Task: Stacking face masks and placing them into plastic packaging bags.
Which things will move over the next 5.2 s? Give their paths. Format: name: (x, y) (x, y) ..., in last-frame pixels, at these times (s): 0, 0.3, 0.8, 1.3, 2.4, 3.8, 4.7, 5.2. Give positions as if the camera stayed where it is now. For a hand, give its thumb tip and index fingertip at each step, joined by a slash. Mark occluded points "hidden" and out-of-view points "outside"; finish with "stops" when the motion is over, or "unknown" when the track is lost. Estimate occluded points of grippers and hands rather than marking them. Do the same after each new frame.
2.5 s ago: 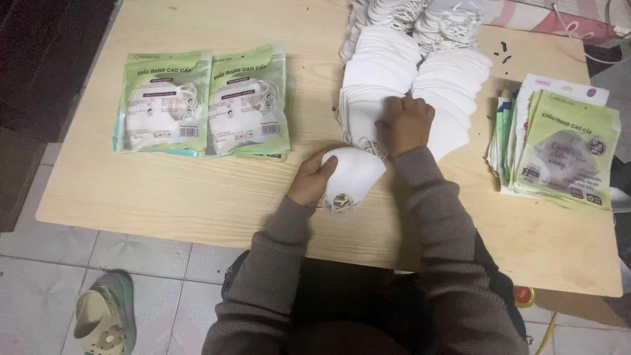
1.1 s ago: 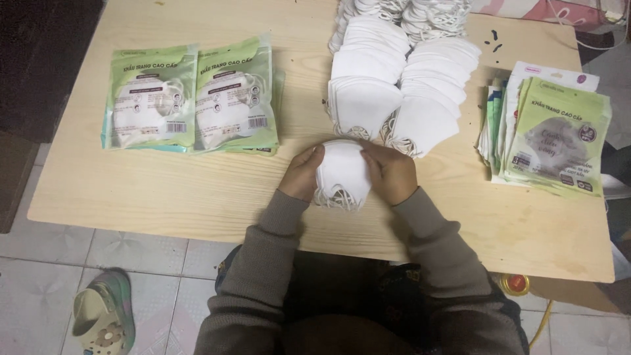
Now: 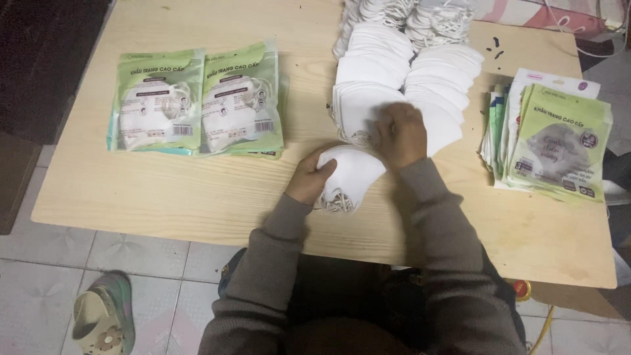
white face mask: (365, 108) (364, 108) (383, 127) hidden hidden hidden hidden hidden
left hand: (335, 157)/(338, 143) (328, 157)/(324, 131) (327, 159)/(335, 151) (325, 142)/(341, 148) (332, 152)/(339, 152) (334, 153)/(337, 149) (330, 162)/(342, 156) (345, 153)/(346, 151)
right hand: (377, 119)/(378, 109) (386, 114)/(390, 96) (403, 119)/(410, 108) (376, 160)/(376, 149) (377, 112)/(382, 93) (380, 120)/(383, 111) (385, 110)/(395, 102) (361, 173)/(361, 164)

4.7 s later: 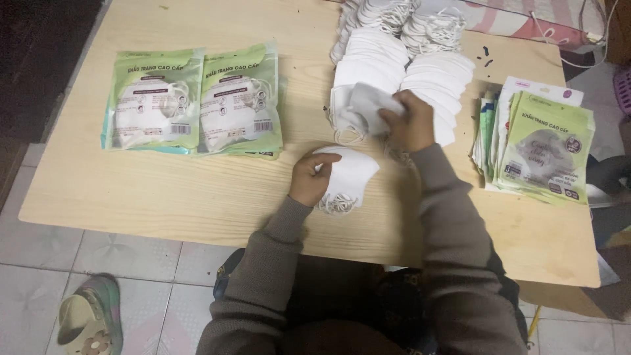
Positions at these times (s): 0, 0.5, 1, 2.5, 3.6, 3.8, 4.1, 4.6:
stack of white face masks: (347, 177) (352, 179) (349, 175) (352, 201) (353, 188) (352, 188) (345, 190) (356, 189)
left hand: (328, 162)/(340, 156) (343, 154)/(343, 152) (333, 153)/(337, 152) (343, 180)/(347, 177) (327, 153)/(340, 160) (328, 158)/(339, 163) (328, 156)/(338, 163) (335, 159)/(345, 170)
right hand: (382, 113)/(392, 105) (359, 173)/(359, 165) (362, 108)/(371, 75) (352, 139)/(357, 122) (369, 165)/(370, 158) (370, 164)/(370, 156) (391, 163)/(391, 154) (371, 168)/(371, 159)

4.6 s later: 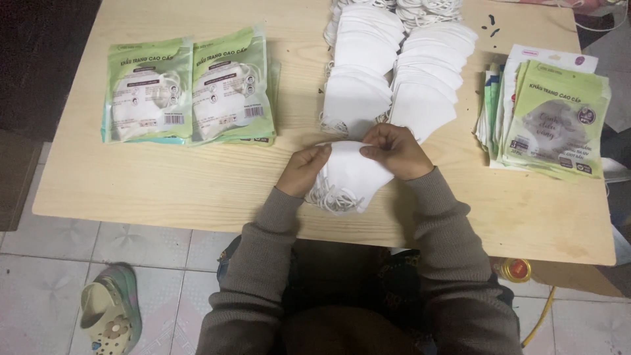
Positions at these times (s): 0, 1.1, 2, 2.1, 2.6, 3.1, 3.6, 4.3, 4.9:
stack of white face masks: (349, 174) (347, 165) (346, 158) (341, 163) (347, 151) (333, 140) (317, 131) (330, 146) (343, 155)
white face mask: hidden (355, 103) (374, 99) (369, 126) hidden hidden hidden hidden hidden
left hand: (327, 144)/(338, 155) (329, 149)/(335, 130) (327, 139)/(339, 135) (328, 139)/(337, 133) (337, 131)/(339, 126) (299, 133)/(309, 126) (277, 133)/(284, 126) (304, 136)/(311, 127) (306, 136)/(319, 129)
right hand: (364, 151)/(364, 143) (368, 113)/(372, 103) (377, 107)/(390, 94) (374, 130)/(385, 107) (355, 150)/(360, 128) (345, 151)/(360, 120) (349, 143)/(360, 110) (378, 119)/(384, 110) (369, 140)/(371, 136)

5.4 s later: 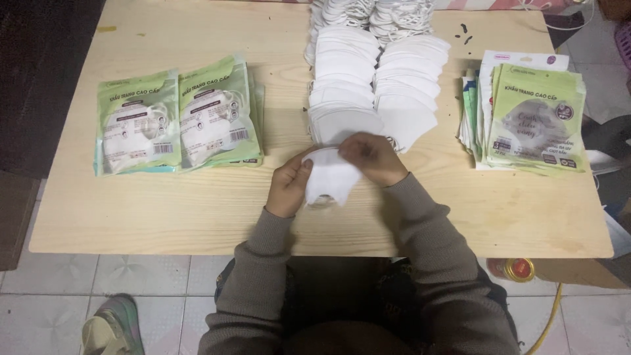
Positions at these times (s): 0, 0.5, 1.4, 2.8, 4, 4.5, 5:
stack of white face masks: (329, 175) (325, 174) (314, 170) (329, 167) stops
left hand: (310, 156)/(318, 145) (303, 157)/(312, 148) (293, 154)/(300, 145) (292, 155)/(300, 148) (311, 154)/(314, 142) (308, 163)/(293, 130) (305, 164)/(315, 156)
right hand: (341, 151)/(344, 144) (361, 138)/(369, 118) (375, 135)/(382, 119) (352, 147)/(354, 137) (342, 150)/(345, 144) (338, 149)/(343, 138) (363, 138)/(374, 112)

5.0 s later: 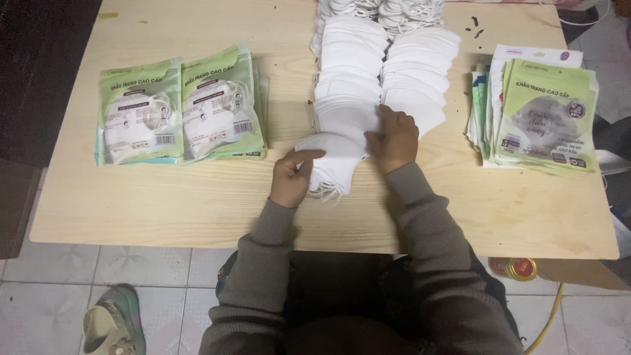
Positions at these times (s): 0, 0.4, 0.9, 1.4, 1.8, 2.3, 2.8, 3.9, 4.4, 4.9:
stack of white face masks: (332, 163) (329, 163) (319, 165) (322, 161) (333, 155) (326, 160) (336, 170) (333, 162) stops
white face mask: (348, 120) (355, 117) (362, 128) (344, 138) hidden hidden hidden hidden hidden hidden
white face mask: hidden hidden hidden hidden hidden hidden hidden (347, 118) (348, 119) (372, 110)
left hand: (311, 159)/(322, 151) (308, 160)/(318, 151) (303, 145)/(313, 142) (295, 143)/(303, 138) (300, 141)/(311, 141) (303, 149)/(308, 145) (315, 154)/(322, 152) (310, 147)/(318, 141) (307, 148)/(313, 141) (304, 147)/(310, 140)
right hand: (370, 134)/(382, 107) (378, 121)/(385, 111) (383, 126)/(389, 114) (368, 136)/(371, 137) (361, 141)/(366, 146) (362, 127)/(370, 118) (374, 125)/(381, 115) (361, 149)/(363, 145) (370, 133)/(381, 116) (407, 105)/(413, 103)

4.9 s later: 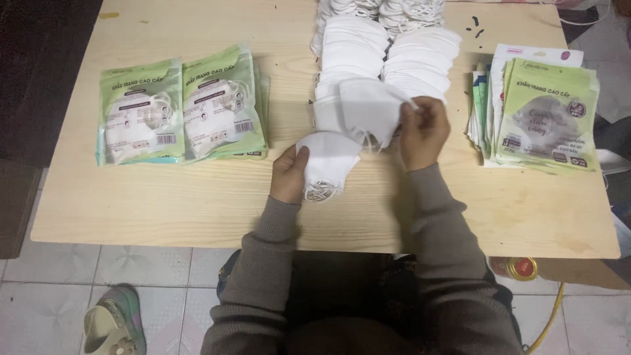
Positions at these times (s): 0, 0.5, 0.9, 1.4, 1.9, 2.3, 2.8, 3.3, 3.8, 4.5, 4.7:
white face mask: (372, 109) (341, 146) hidden hidden hidden hidden hidden hidden hidden hidden hidden
white face mask: hidden hidden hidden hidden (346, 116) (346, 117) (363, 111) (344, 140) hidden hidden hidden
left hand: (304, 147)/(310, 140) (298, 140)/(302, 133) (293, 136)/(302, 131) (293, 138)/(303, 133) (302, 141)/(306, 135) (302, 144)/(307, 138) (300, 144)/(305, 139) (296, 139)/(303, 134) (301, 142)/(308, 135) (303, 140)/(310, 136) (306, 145)/(309, 138)
right hand: (407, 105)/(413, 103) (365, 129)/(368, 124) (359, 137)/(361, 133) (372, 122)/(374, 118) (364, 128)/(364, 126) (367, 125)/(379, 104) (396, 104)/(401, 106) (372, 123)/(375, 115) (362, 135)/(365, 129) (360, 138)/(361, 133) (358, 136)/(358, 135)

